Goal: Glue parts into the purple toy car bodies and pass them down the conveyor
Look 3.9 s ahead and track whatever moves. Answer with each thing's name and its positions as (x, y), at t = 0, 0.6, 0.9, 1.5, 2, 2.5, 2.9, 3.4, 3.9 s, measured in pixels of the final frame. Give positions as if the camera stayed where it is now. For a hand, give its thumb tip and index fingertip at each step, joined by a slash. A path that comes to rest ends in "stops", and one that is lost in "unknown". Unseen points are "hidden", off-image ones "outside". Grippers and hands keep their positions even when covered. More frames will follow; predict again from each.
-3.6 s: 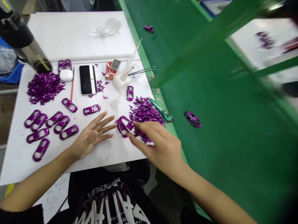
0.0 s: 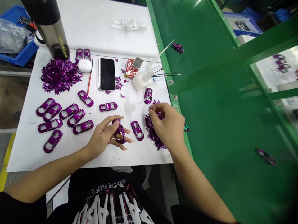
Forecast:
purple toy car body: (119, 131) (118, 130) (117, 131) (116, 134) (113, 185) (112, 183) (116, 167) (118, 168) (114, 151)
left hand: (124, 122)/(124, 119) (119, 119)/(121, 120) (122, 122)/(123, 122) (120, 122)/(120, 121) (123, 200)/(114, 164) (120, 198)/(117, 181) (122, 180)/(116, 179) (123, 182)/(117, 176) (122, 164)/(123, 141)
right hand: (148, 112)/(147, 111) (124, 132)/(120, 122) (124, 133)/(120, 123) (113, 135)/(117, 125) (109, 192)/(107, 173) (105, 189)/(104, 175) (110, 171)/(113, 161) (111, 172)/(113, 163) (128, 132)/(131, 131)

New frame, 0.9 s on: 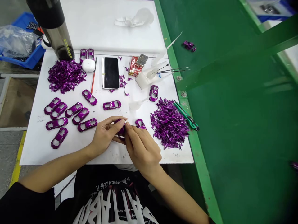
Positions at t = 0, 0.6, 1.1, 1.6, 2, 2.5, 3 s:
purple toy car body: (121, 129) (120, 133) (115, 183) (113, 181) (117, 167) (118, 167) (115, 149)
left hand: (125, 120)/(127, 120) (124, 120)/(123, 119) (127, 198)/(118, 162) (124, 195)/(121, 179) (126, 178)/(120, 177) (127, 180)/(121, 174) (126, 161)/(127, 139)
right hand: (128, 131)/(123, 120) (116, 133)/(120, 123) (113, 188)/(111, 170) (109, 185)/(109, 173) (115, 169)/(118, 160) (115, 170)/(117, 161) (131, 129)/(135, 129)

